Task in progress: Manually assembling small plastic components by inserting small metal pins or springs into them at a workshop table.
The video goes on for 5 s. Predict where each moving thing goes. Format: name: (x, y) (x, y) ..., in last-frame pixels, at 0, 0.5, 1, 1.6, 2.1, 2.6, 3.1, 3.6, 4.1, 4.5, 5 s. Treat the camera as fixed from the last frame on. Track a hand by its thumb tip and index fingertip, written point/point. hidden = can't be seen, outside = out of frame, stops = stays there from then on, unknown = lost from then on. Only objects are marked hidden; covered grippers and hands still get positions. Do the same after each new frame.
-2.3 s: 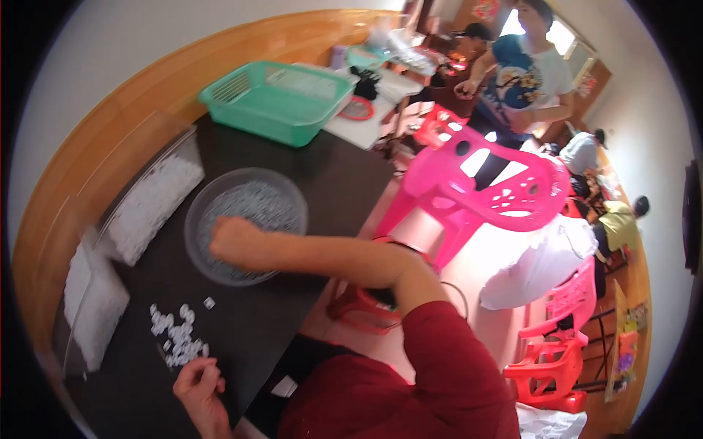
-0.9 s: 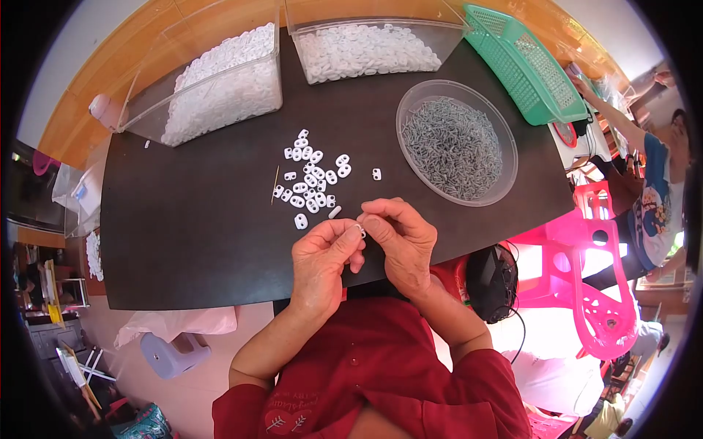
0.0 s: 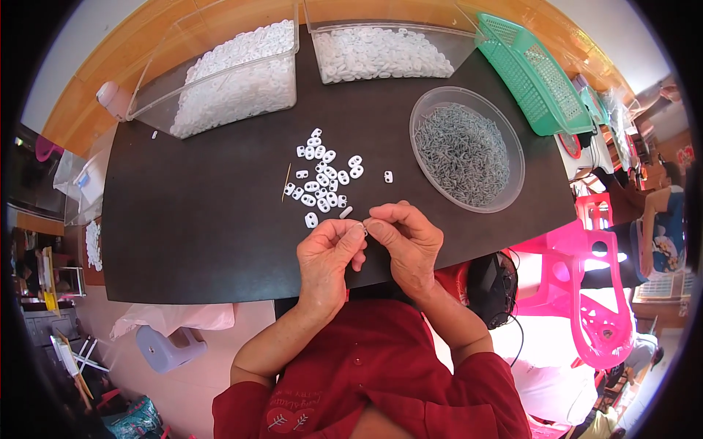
small white plastic insert: (364, 230) (354, 232) (344, 233) (331, 238) (302, 244) (304, 243) (305, 242) (307, 242) (304, 243) (300, 243) (311, 246)
small metal spring: (364, 225) (354, 227) (345, 229) (336, 234) (307, 240) (309, 239) (310, 238) (311, 237) (309, 239) (304, 240) (315, 243)
small white two-hole plastic insert: (342, 201) (342, 201) (342, 201) (342, 201) (342, 201) hidden hidden hidden (370, 178) (384, 239) (383, 278)
left hand: (356, 227)/(362, 230) (352, 231)/(358, 234) (337, 229)/(345, 232) (322, 236)/(329, 238) (294, 242)/(303, 244) (296, 241)/(304, 240) unknown
right hand: (374, 225)/(376, 213) (367, 226)/(371, 223) (358, 227)/(356, 225) (350, 218)/(348, 210) (356, 190)/(355, 186) (347, 204)/(352, 196) (355, 203)/(355, 196) (369, 203)/(371, 199) (391, 203)/(373, 183) (387, 273)/(389, 244) (389, 281)/(388, 275)

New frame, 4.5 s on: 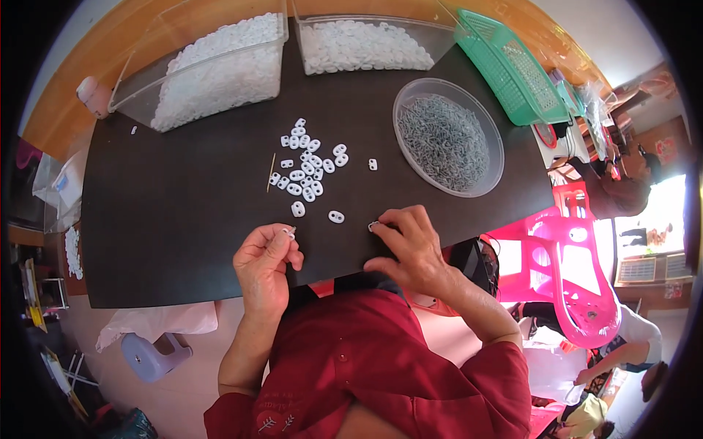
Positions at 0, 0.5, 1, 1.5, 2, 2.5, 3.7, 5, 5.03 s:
small white plastic insert: (289, 233) (301, 235) (336, 241) (328, 237) (315, 230) hidden (325, 230) (313, 234) (309, 234)
small metal spring: (293, 229) (305, 232) (341, 237) (333, 232) (320, 226) hidden (329, 227) (320, 230) (314, 231)
small white two-hole plastic insert: (372, 226) (376, 264) (358, 235) (344, 231) (353, 201) hidden (354, 188) stops
white oval plastic shell: (336, 216) (336, 216) (336, 216) (336, 216) (336, 216) (333, 220) (340, 233) (340, 217) (341, 214)
left hand: (281, 230)/(288, 233) (294, 234)/(300, 234) (328, 237)/(332, 236) (320, 234)/(326, 234) (307, 227)/(313, 227) unknown
right hand: (376, 260)/(378, 231) (379, 268)/(378, 262) (365, 232)/(360, 218) (352, 230)/(347, 215) (364, 199)/(360, 194) (340, 222)/(337, 211) (343, 235)/(341, 223) (347, 215)/(340, 205) (348, 212)/(342, 201)

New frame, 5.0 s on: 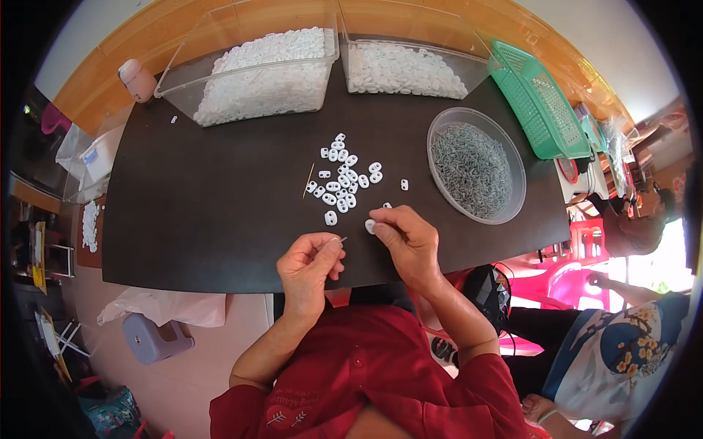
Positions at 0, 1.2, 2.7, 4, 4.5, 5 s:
small white plastic insert: (337, 241) (305, 234) (305, 234) (295, 242) stops
small metal spring: (343, 239) (310, 229) (310, 229) (300, 239) stops
white oval plastic shell: (370, 226) hidden (291, 129) hidden hidden hidden
left hand: (336, 242)/(338, 242) (299, 232)/(303, 232) (299, 232)/(304, 231) (290, 242)/(292, 240) stops
right hand: (376, 225)/(372, 215) (345, 212)/(346, 209) (398, 102)/(396, 94) (272, 159)/(255, 157) (434, 33)/(430, 27) (346, 221)/(344, 205)

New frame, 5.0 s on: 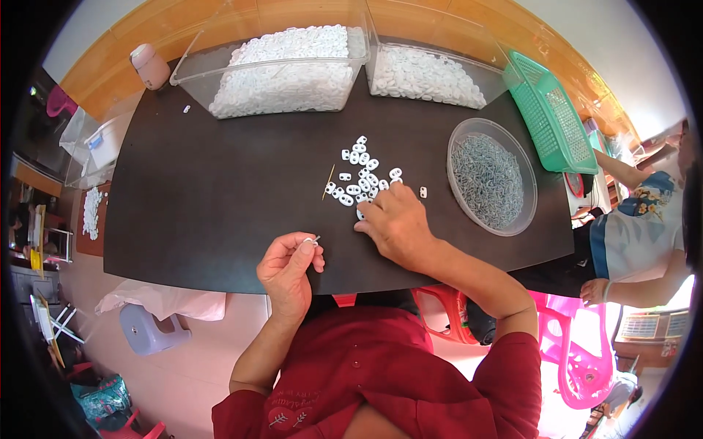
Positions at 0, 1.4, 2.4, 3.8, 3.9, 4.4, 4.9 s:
small white plastic insert: (311, 240) (311, 243) (312, 243) (362, 237) stops
small metal spring: (316, 237) (317, 240) (317, 240) (368, 236) (366, 236) (363, 239) hidden
white oval two-hole plastic shell: hidden hidden (366, 218) (378, 232) (375, 233) (368, 235) (367, 234)
left hand: (305, 242)/(308, 238) (305, 245)/(310, 240) (306, 244)/(309, 240) (358, 238)/(361, 235) stops
right hand: (363, 225)/(363, 210) (361, 230)/(358, 216) (369, 226)/(370, 214) (384, 234)/(380, 220) (381, 235)/(377, 221) (376, 237)/(370, 223) (375, 236)/(368, 227)

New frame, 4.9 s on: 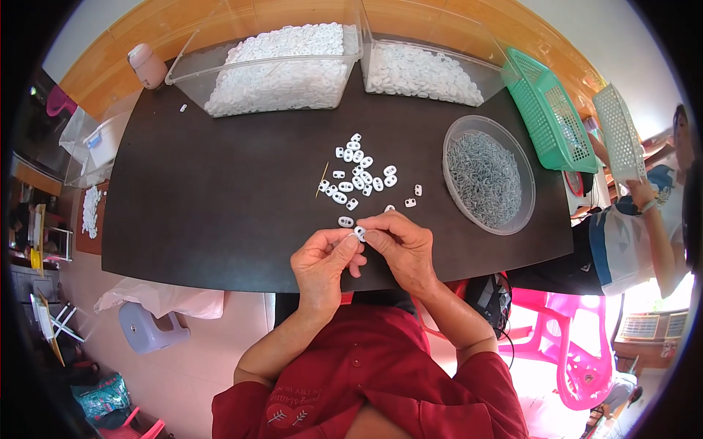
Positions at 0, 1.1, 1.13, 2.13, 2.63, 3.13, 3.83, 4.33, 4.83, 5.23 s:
white oval two-hole plastic shell: (360, 232) (363, 234) (363, 234) (360, 235) (362, 235) (358, 237) (354, 241) (352, 245) (353, 244) (358, 241)
left hand: (351, 236)/(354, 233) (359, 244)/(358, 222) (359, 244)/(358, 222) (356, 241)/(356, 226) (355, 244)/(355, 222) (351, 242)/(353, 224) (344, 246)/(350, 232) (343, 249)/(346, 236) (343, 245)/(347, 236) (346, 244)/(351, 232)
right hand: (369, 234)/(362, 224) (374, 240)/(368, 226) (374, 241)/(368, 225) (364, 247)/(367, 224) (362, 248)/(368, 223) (357, 248)/(364, 226) stops

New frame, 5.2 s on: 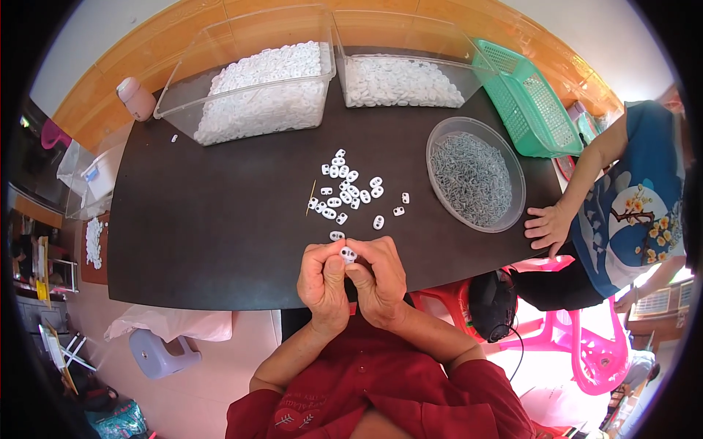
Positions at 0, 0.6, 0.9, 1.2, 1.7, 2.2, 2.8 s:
white oval two-hole plastic shell: (348, 254) (357, 254) (353, 256) (354, 252) (350, 260) (350, 260) (374, 214)
left hand: (337, 258)/(341, 245) (343, 256)/(348, 246) (340, 256)/(345, 249) (338, 254)/(347, 243) (338, 264)/(343, 252) (336, 266)/(343, 257) (319, 258)/(320, 238)
right hand: (347, 261)/(353, 242) (355, 258)/(362, 243) (348, 262)/(357, 245) (349, 262)/(359, 241) (347, 267)/(355, 248) (345, 264)/(353, 248) (385, 211)/(387, 203)

